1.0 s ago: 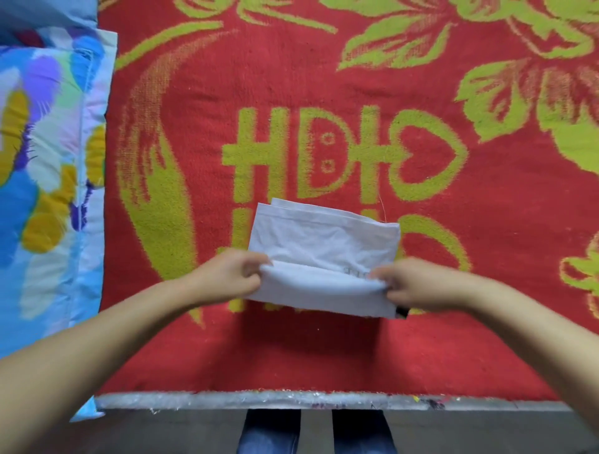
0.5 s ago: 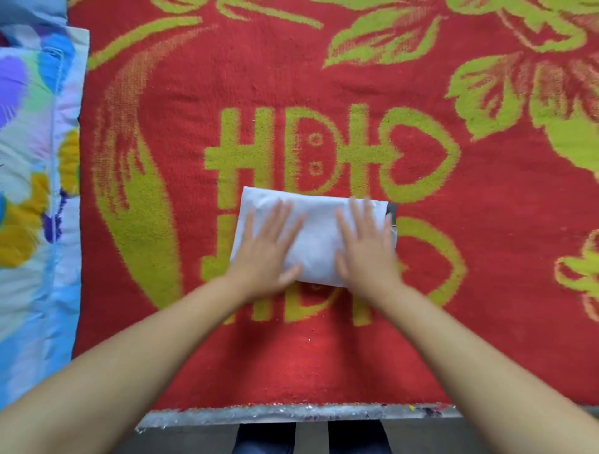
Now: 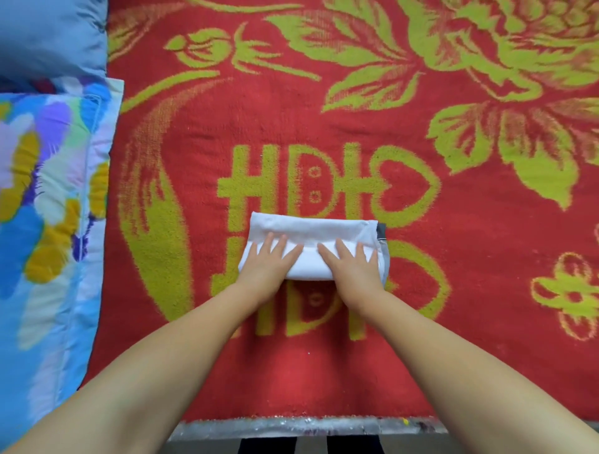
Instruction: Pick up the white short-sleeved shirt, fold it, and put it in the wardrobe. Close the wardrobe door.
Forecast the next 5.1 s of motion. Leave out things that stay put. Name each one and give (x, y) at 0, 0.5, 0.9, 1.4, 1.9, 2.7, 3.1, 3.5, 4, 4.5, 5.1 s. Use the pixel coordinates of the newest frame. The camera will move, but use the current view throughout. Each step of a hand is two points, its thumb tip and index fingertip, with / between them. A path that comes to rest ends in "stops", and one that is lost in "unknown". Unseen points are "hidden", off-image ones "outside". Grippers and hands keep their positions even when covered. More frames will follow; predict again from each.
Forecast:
white short-sleeved shirt: (314, 246) (405, 116) hidden hidden hidden hidden outside outside outside outside outside
left hand: (276, 260)/(298, 241) (297, 124)/(369, 49) (262, 53)/outside unknown
right hand: (340, 267)/(321, 239) (492, 134)/(440, 40) unknown

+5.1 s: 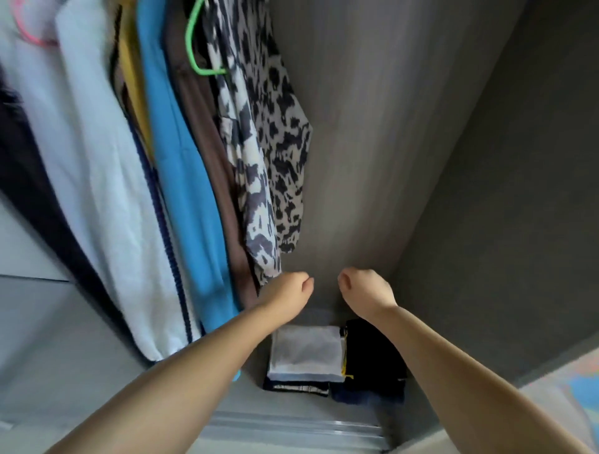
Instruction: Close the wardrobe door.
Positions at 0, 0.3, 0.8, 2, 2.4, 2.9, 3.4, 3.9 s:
gray sliding wardrobe door: (47, 318) (47, 318) outside outside (61, 163) (199, 115) (316, 119) (370, 140)
left hand: (311, 275)/(300, 290) (259, 266)/(252, 283) outside (169, 190)/(197, 145) (229, 137)/(273, 27) (300, 145)/(417, 25) (416, 155)/(581, 46) (500, 162)/outside
right hand: (344, 272)/(344, 283) (277, 248)/(282, 261) outside (175, 60)/outside (287, 165)/(309, 74) (306, 179)/(393, 135) (396, 167)/(510, 143) (478, 175)/outside

